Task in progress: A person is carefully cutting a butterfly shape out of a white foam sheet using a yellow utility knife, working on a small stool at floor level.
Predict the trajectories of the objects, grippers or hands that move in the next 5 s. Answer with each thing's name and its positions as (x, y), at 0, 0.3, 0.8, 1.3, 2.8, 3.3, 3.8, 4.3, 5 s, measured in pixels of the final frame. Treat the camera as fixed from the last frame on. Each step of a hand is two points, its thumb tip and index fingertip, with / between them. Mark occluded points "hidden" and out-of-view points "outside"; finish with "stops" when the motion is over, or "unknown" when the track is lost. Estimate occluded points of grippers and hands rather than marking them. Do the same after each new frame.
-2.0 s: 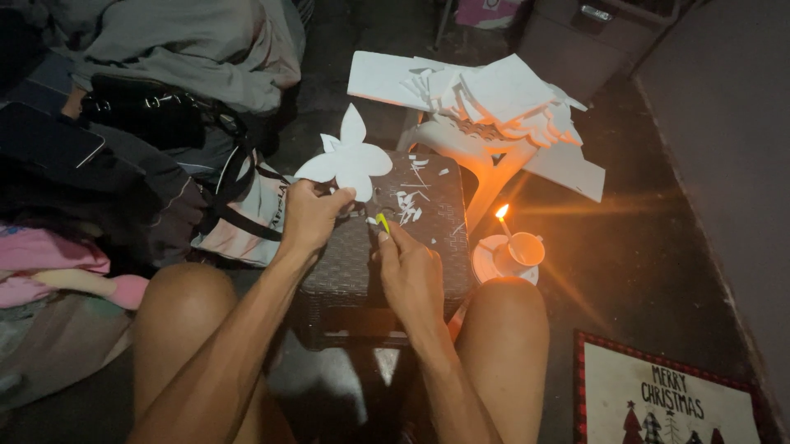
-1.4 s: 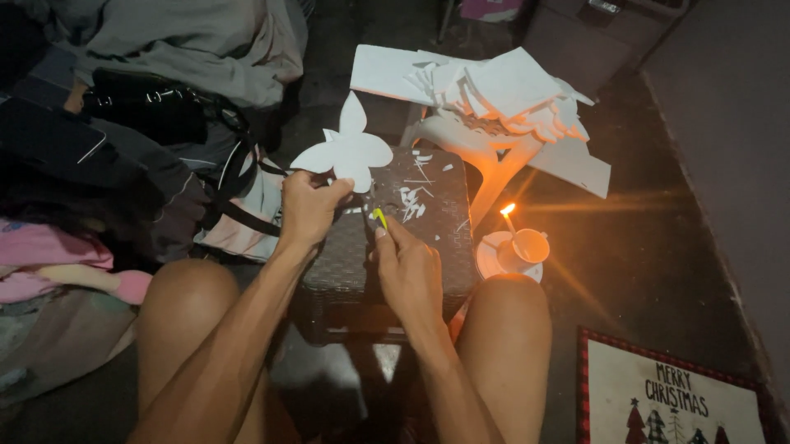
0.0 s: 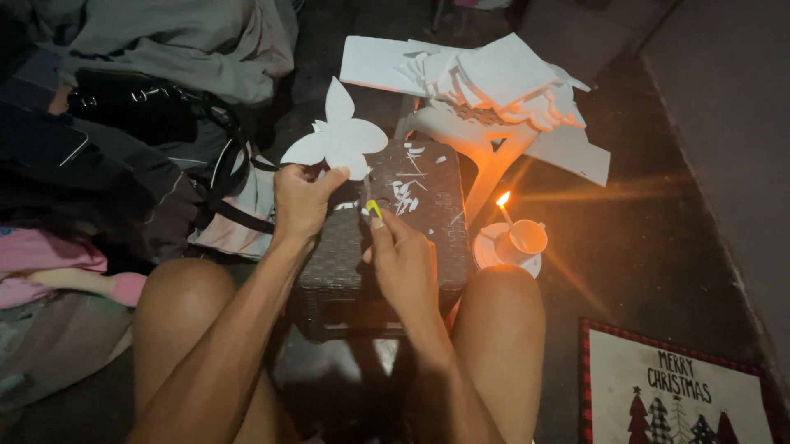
large white foam butterfly: (338, 138) (343, 141) (343, 140) (345, 146) (374, 169) (388, 180) (406, 171) (408, 167) (365, 174)
yellow utility knife: (374, 210) (375, 205) (376, 207) (376, 206) (427, 206) (427, 203) (444, 199) (447, 196) (448, 203)
left hand: (350, 172)/(334, 158) (363, 169)/(344, 157) (364, 165)/(346, 158) (363, 173)/(346, 170) (354, 184)/(357, 179) (362, 187)/(368, 182) (327, 179)/(319, 160) (348, 209)/(338, 164) (358, 192)/(357, 183)
right hand: (378, 227)/(370, 214) (382, 219)/(374, 206) (384, 221)/(376, 210) (382, 218)/(375, 210) (415, 210)/(412, 214) (403, 214)/(415, 215) (415, 205)/(425, 211) (418, 204)/(428, 208) (436, 203)/(432, 205)

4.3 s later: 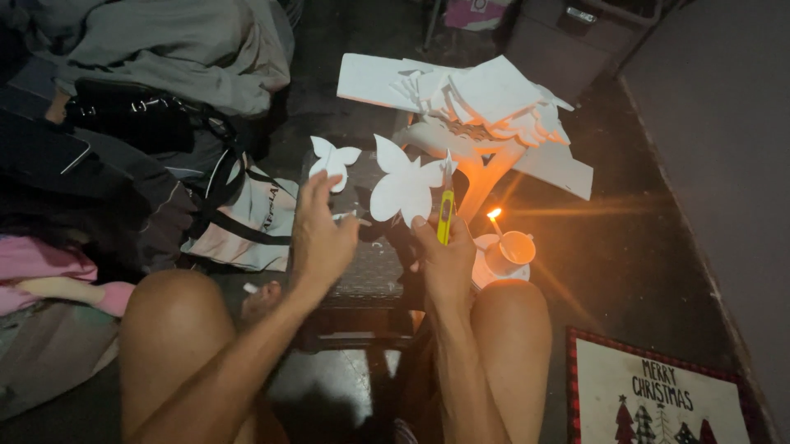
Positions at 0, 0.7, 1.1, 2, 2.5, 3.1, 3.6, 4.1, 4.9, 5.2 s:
large white foam butterfly: (409, 183) (367, 188) (386, 206) (376, 198) (385, 215) (379, 201) (380, 201) (379, 200) (374, 193) (373, 193)
yellow utility knife: (446, 211) (446, 217) (446, 212) (474, 209) (432, 215) (421, 220) (398, 212) (392, 210) (386, 213) (386, 214)
left hand: (350, 222)/(341, 178) (359, 205)/(358, 197) (371, 219)/(372, 211) (361, 212)/(364, 208) (378, 225)/(376, 217) (375, 208)/(371, 205) (373, 206)/(370, 207) (373, 207)/(369, 207) (368, 202)/(365, 204) (366, 200)/(363, 203)
right hand: (418, 218)/(427, 221) (435, 217)/(431, 219) (418, 211)/(429, 210) (455, 210)/(450, 215) (407, 217)/(412, 217) (414, 235)/(420, 215) (400, 233)/(396, 215) (397, 229)/(398, 213) (392, 235)/(391, 219) (391, 238)/(392, 222)

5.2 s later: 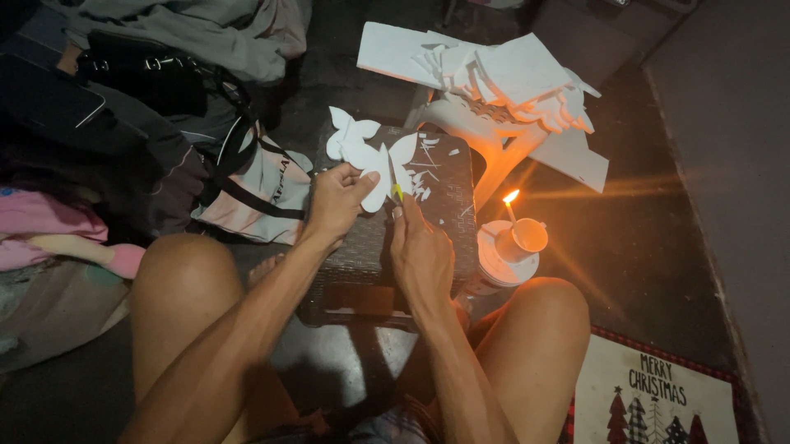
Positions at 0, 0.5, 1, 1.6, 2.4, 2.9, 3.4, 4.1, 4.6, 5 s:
yellow utility knife: (397, 190) (394, 197) (391, 203) (390, 209) (417, 200) (390, 179) (387, 181) (384, 183) (384, 189) (382, 199)
right hand: (402, 215)/(403, 199) (396, 222)/(398, 205) (393, 228)/(396, 209) (390, 237)/(391, 218) (412, 223)/(416, 208) (388, 211)/(395, 182) (386, 214)/(396, 182) (384, 220)/(391, 185) (383, 230)/(392, 192) (378, 245)/(391, 204)

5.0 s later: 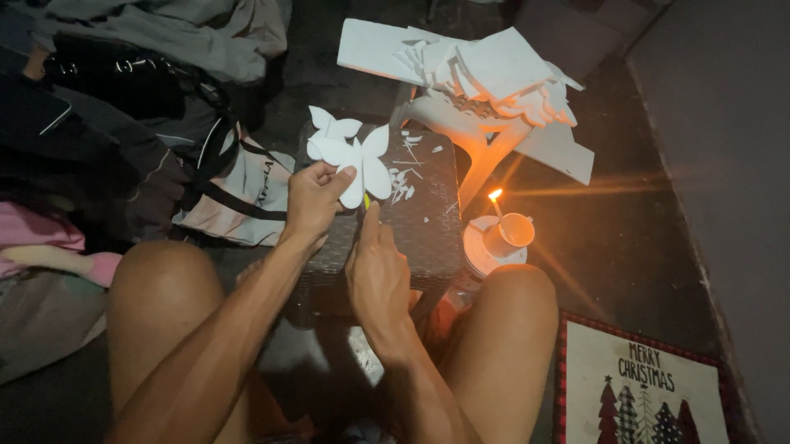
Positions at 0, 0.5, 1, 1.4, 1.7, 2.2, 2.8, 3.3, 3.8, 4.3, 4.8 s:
yellow utility knife: (367, 200) (370, 210) (398, 212) (391, 187) (384, 192) (401, 212) (400, 197) (415, 187) (372, 183) (366, 186) (365, 190)
right hand: (364, 246)/(375, 205) (369, 260)/(380, 214) (394, 242)/(398, 211) (395, 209)/(389, 196) (390, 212)/(383, 201) (404, 231)/(399, 221) (386, 212)/(394, 193) (401, 193)/(405, 187) (370, 217)/(380, 182) (368, 220)/(374, 186) (368, 223)/(373, 191)

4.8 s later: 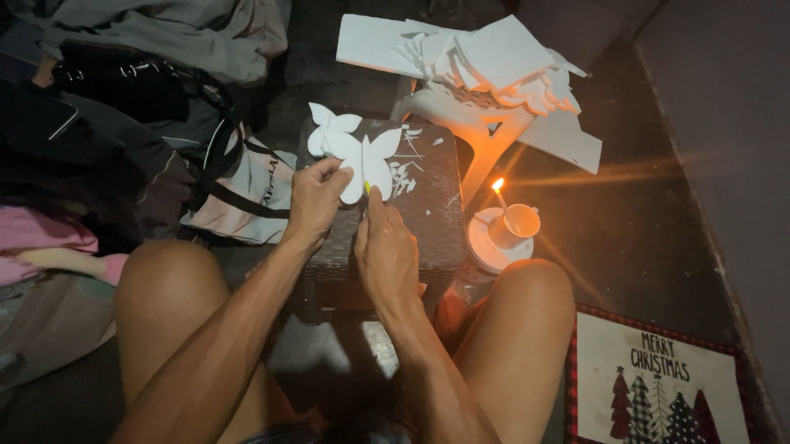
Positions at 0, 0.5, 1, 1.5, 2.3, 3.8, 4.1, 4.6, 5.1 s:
yellow utility knife: (367, 186) (365, 193) (368, 207) (384, 217) (380, 177) (373, 187) (373, 189) (371, 195) (372, 203)
right hand: (371, 220)/(376, 187) (367, 228)/(372, 195) (371, 243)/(375, 208) (385, 253)/(388, 217) (381, 204)/(387, 178) (377, 219)/(381, 190) (378, 220)/(380, 191) (378, 228)/(380, 195) (377, 238)/(378, 202)

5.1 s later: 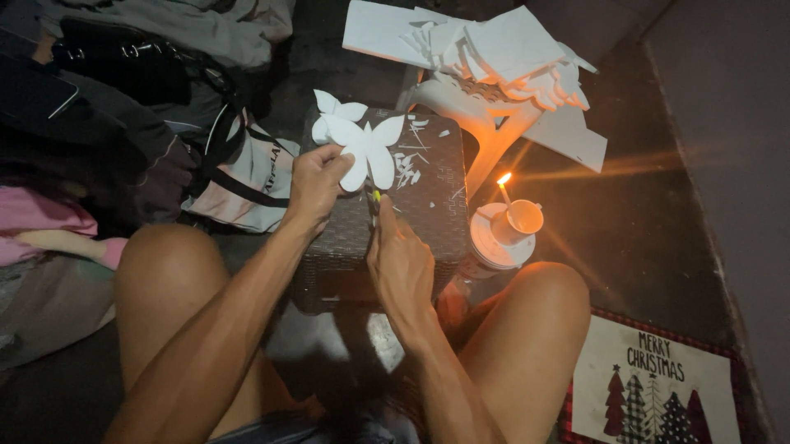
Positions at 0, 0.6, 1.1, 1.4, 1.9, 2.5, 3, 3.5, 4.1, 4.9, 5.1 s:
large white foam butterfly: (367, 147) (364, 144) (367, 146) (368, 145) (369, 146) (359, 140) (379, 147) (362, 139) (373, 149) (396, 155) (380, 161)
yellow utility knife: (377, 196) (391, 208) (376, 170) (374, 167) (373, 173) (390, 206) (408, 180) (435, 181) (442, 190) (439, 190) (435, 191)
left hand: (350, 156)/(355, 155) (351, 151)/(355, 151) (353, 157)/(355, 153) (355, 156)/(355, 151) (353, 157)/(354, 151) (346, 151)/(349, 147) (364, 164)/(363, 155) (350, 156)/(348, 151) (355, 160)/(354, 153) (356, 161)/(352, 148) (372, 175)/(368, 166)
right hand: (381, 231)/(383, 195) (396, 235)/(392, 205) (376, 208)/(381, 173) (374, 207)/(379, 169) (372, 214)/(379, 173) (384, 250)/(393, 204) (382, 192)/(400, 194) (411, 185)/(422, 187) (422, 191)/(418, 196) (415, 190)/(421, 191) (417, 191)/(418, 198)

